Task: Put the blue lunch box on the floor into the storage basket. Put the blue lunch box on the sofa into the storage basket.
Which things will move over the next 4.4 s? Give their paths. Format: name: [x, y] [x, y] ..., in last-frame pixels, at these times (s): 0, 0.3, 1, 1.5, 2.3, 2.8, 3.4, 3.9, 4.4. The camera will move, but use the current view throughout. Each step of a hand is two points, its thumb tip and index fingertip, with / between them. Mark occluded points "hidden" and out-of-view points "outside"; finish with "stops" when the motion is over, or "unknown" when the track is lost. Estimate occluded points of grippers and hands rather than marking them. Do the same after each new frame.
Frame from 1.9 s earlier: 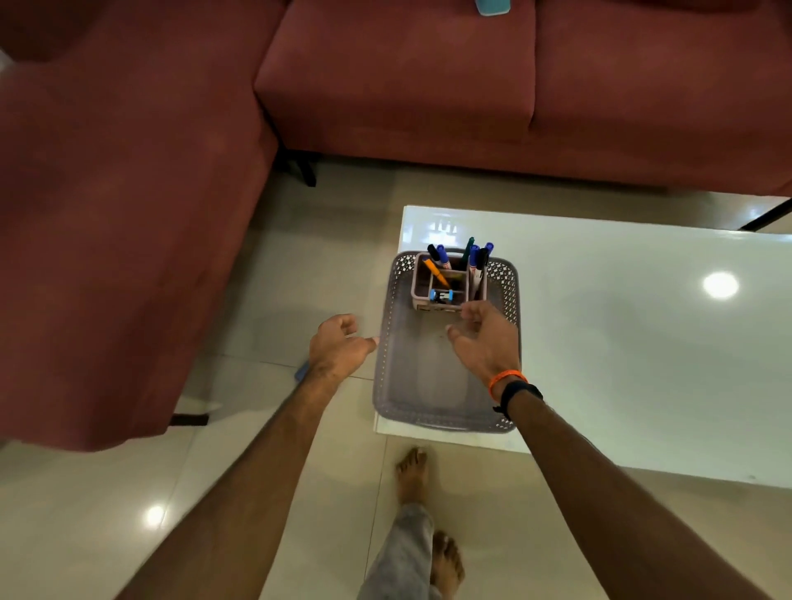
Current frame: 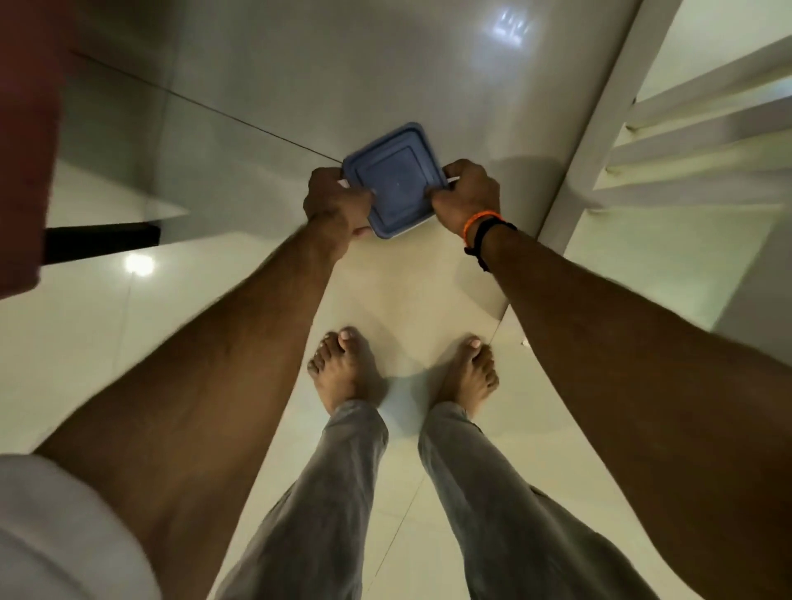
dark blue square lunch box: [395, 181] [414, 155] hidden outside outside hidden hidden hidden hidden
left hand: [376, 193]/[354, 184] [376, 190]/[336, 150] unknown
right hand: [431, 187]/[444, 174] [481, 145]/[494, 163] unknown

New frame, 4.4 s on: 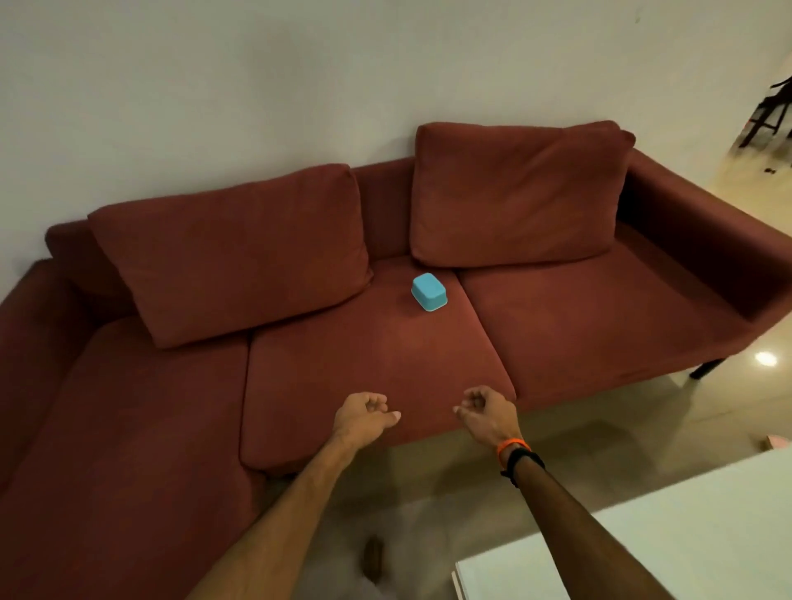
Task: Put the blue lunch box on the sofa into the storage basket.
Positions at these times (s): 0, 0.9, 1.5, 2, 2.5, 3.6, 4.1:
light blue lunch box with white lid: [428, 292] [428, 292] [425, 289] [422, 269] [409, 284] outside outside
left hand: [399, 415]/[384, 401] [407, 272]/[400, 274] [425, 283]/[414, 284] [418, 264]/[408, 265] [407, 266]/[400, 280] outside outside
right hand: [456, 410]/[464, 400] [431, 275]/[440, 276] [430, 286]/[437, 289] [427, 270]/[436, 268] [411, 294]/[431, 283] outside outside

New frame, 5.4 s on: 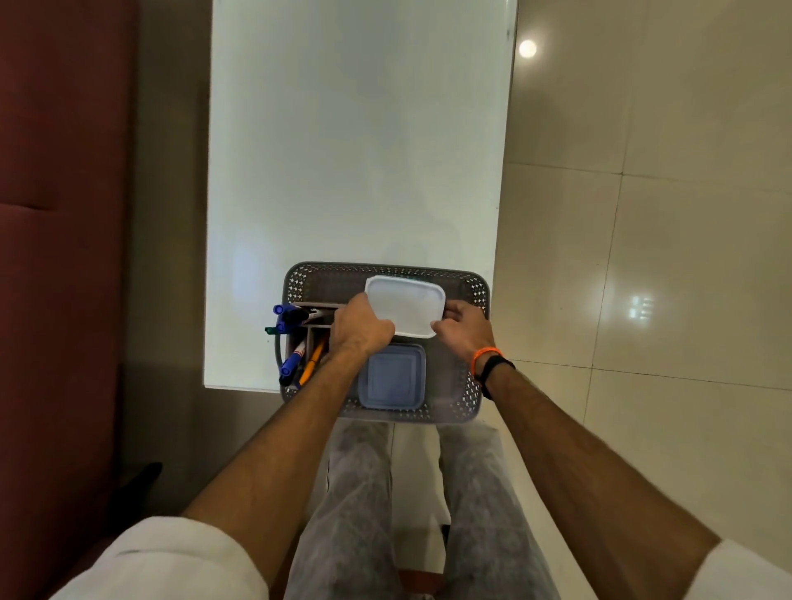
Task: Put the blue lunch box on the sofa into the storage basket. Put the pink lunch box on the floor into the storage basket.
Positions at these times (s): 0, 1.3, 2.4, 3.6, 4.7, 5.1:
left hand: [387, 325]/[374, 304] [432, 341]/[387, 301] outside outside outside outside
right hand: [433, 329]/[437, 310] [477, 345]/[485, 289] outside outside outside outside

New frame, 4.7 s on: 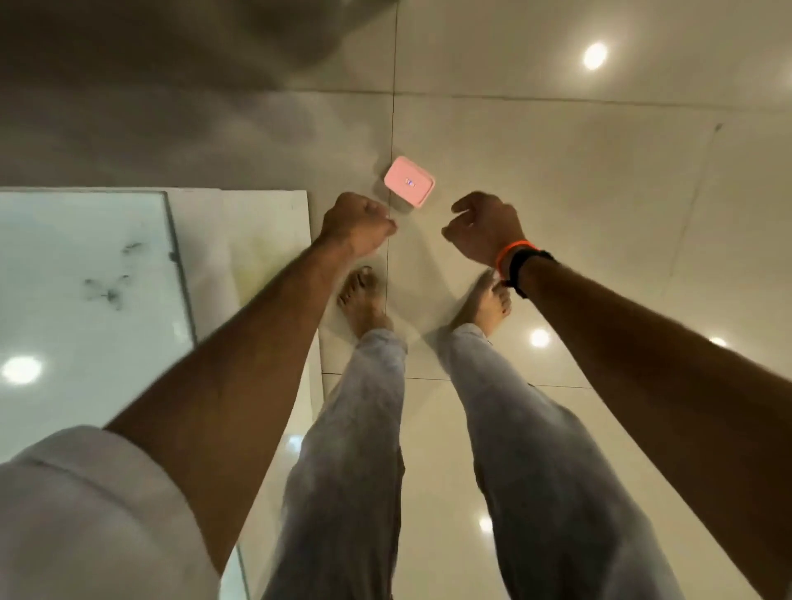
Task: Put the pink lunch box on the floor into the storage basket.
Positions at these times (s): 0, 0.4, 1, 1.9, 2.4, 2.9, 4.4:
small pink lunch box: [410, 182] [410, 182] [411, 167] hidden hidden hidden outside
left hand: [400, 228]/[390, 227] [397, 180]/[378, 172] [392, 168]/[387, 166] unknown
right hand: [451, 225]/[451, 213] [426, 192]/[447, 176] [427, 184]/[435, 169] unknown

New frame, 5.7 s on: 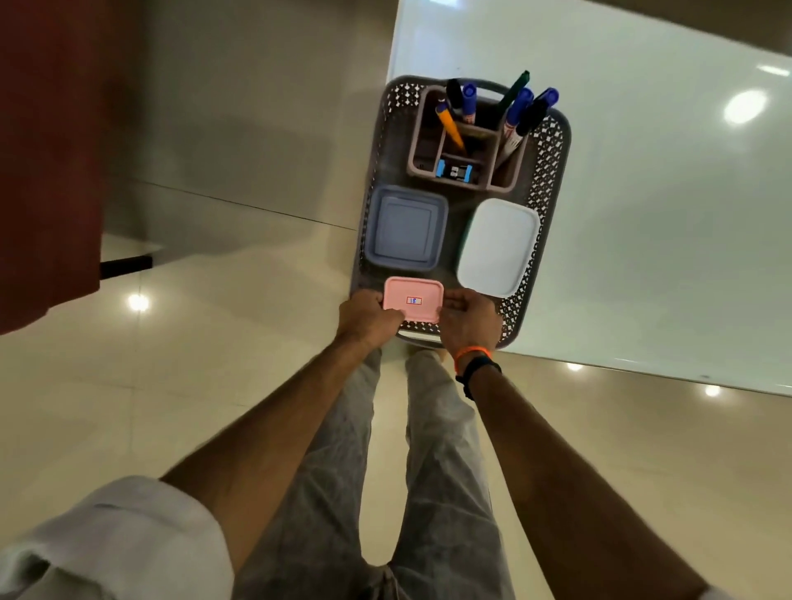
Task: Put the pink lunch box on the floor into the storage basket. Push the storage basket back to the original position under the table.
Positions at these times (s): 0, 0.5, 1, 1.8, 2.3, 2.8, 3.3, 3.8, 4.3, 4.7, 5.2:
grey perforated storage basket: [457, 216] [457, 216] [457, 216] [451, 246] [450, 344] [449, 525] [427, 542] [432, 412] [433, 375] [434, 359] [440, 331]
pen holder with pens: [468, 144] [468, 144] [468, 144] [464, 156] [461, 243] [463, 451] [439, 488] [443, 368] [444, 336] [441, 321] [448, 292]
dark blue square lunch box: [406, 229] [406, 229] [406, 229] [403, 245] [388, 342] [387, 518] [379, 534] [402, 405] [407, 369] [408, 356] [413, 328]
light blue lunch box with white lid: [497, 247] [497, 247] [497, 247] [500, 264] [512, 367] [512, 559] [472, 567] [461, 425] [457, 387] [457, 372] [462, 344]
small pink lunch box: [413, 299] [420, 300] [423, 303] [417, 322] [408, 439] outside outside [407, 454] [411, 410] [411, 396] [418, 366]
left hand: [402, 311]/[394, 302] [412, 304]/[399, 295] [378, 244]/[353, 214] [358, 240]/[368, 232] [326, 350]/[343, 339] [323, 547]/[337, 539] [329, 553]/[342, 538] [372, 409]/[382, 400] [380, 370]/[390, 365] [381, 355]/[389, 351] [393, 325]/[397, 324]
right hand: [449, 311]/[442, 297] [462, 308]/[455, 296] [528, 268]/[536, 259] [552, 252]/[533, 256] [572, 355]/[556, 335] [570, 557]/[554, 526] [521, 569]/[510, 547] [494, 428]/[483, 423] [484, 388]/[475, 380] [487, 376]/[478, 363] [491, 343]/[484, 335]

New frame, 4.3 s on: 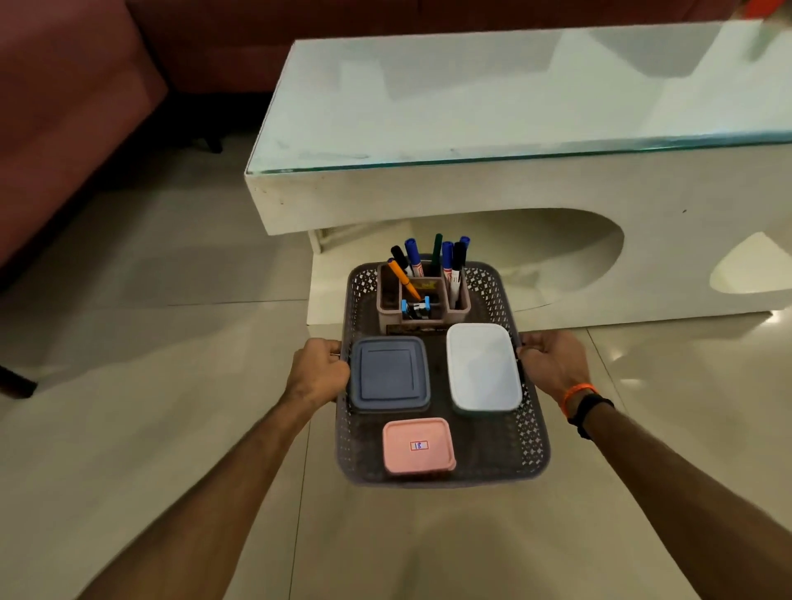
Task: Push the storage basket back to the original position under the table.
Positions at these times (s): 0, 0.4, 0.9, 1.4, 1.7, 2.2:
grey perforated storage basket: [437, 375] [430, 360] [427, 333] [422, 295] [423, 293] [417, 266]
pen holder with pens: [423, 296] [415, 290] [415, 274] [411, 244] [410, 243] [406, 221]
dark blue square lunch box: [390, 374] [386, 361] [387, 333] [387, 293] [390, 292] [386, 264]
light blue lunch box with white lid: [483, 369] [473, 353] [465, 328] [455, 289] [457, 287] [448, 261]
small pink lunch box: [418, 445] [414, 426] [411, 384] [409, 332] [411, 330] [406, 297]
left hand: [339, 370]/[355, 362] [339, 357]/[351, 350] [353, 320]/[357, 316] [361, 280]/[356, 275] [360, 294]/[366, 289] [358, 266]/[361, 262]
right hand: [528, 355]/[508, 352] [520, 338]/[498, 331] [503, 311]/[489, 310] [480, 273]/[475, 270] [486, 293]/[473, 282] [472, 258]/[464, 253]

